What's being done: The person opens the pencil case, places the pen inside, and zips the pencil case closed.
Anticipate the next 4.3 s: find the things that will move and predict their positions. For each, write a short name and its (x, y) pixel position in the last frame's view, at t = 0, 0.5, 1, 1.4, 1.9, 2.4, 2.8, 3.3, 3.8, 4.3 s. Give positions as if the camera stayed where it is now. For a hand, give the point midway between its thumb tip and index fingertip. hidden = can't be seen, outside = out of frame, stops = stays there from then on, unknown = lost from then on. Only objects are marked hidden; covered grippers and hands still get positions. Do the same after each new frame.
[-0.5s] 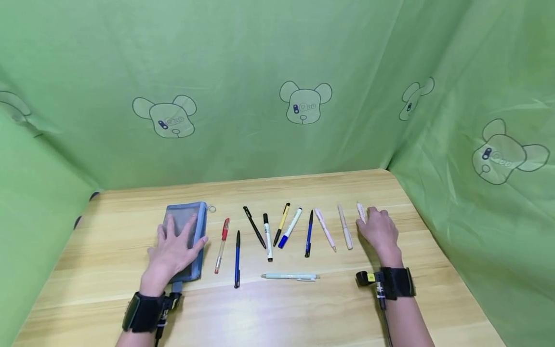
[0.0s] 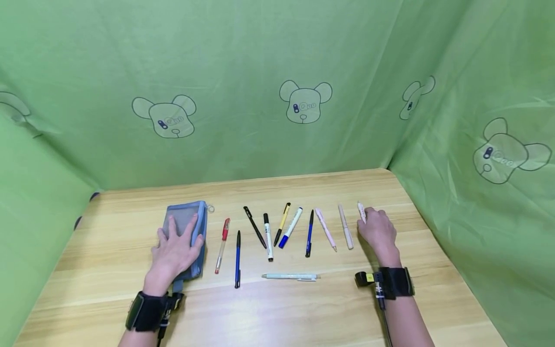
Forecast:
white pen: (363, 215) (362, 215) (351, 211) (341, 211) (333, 205) (318, 204) (310, 205) (293, 205) (277, 213) (260, 219)
right hand: (365, 214) (365, 215) (353, 211) (344, 210) (335, 206) (321, 205) (313, 206) (296, 207) (281, 215) (263, 221)

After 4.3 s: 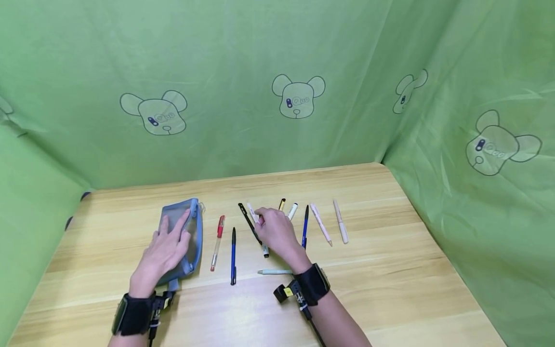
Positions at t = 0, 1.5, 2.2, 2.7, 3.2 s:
white pen: (255, 216) (214, 225) (199, 229) (197, 233) hidden
right hand: (258, 218) (220, 228) (204, 232) (199, 229) (205, 225)

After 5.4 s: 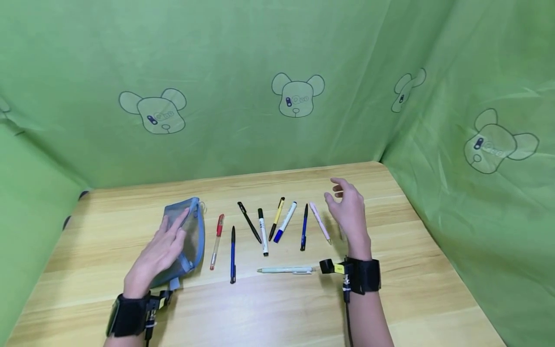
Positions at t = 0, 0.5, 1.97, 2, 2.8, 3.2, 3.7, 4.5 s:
beige pen: (340, 229) (340, 229) (337, 205) (337, 205) (317, 197) (304, 198) (291, 200) (267, 201)
right hand: (330, 187) (341, 200) (341, 203) (340, 202) (318, 194) (307, 198) (294, 202) (270, 206)

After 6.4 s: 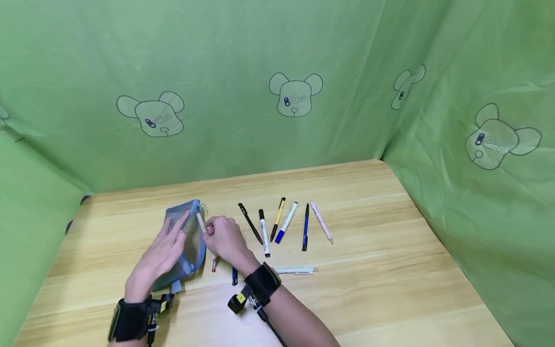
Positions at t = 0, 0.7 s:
beige pen: (203, 227) (196, 238)

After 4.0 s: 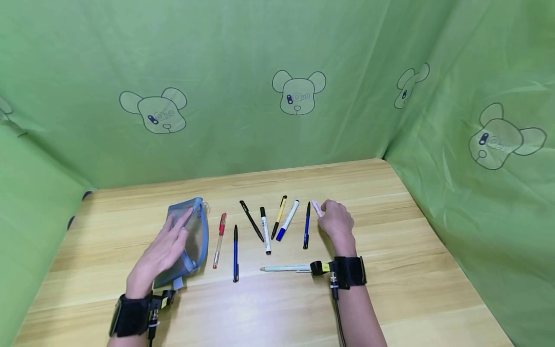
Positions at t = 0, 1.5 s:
pink pen: (320, 212) (295, 198)
right hand: (324, 214) (298, 202)

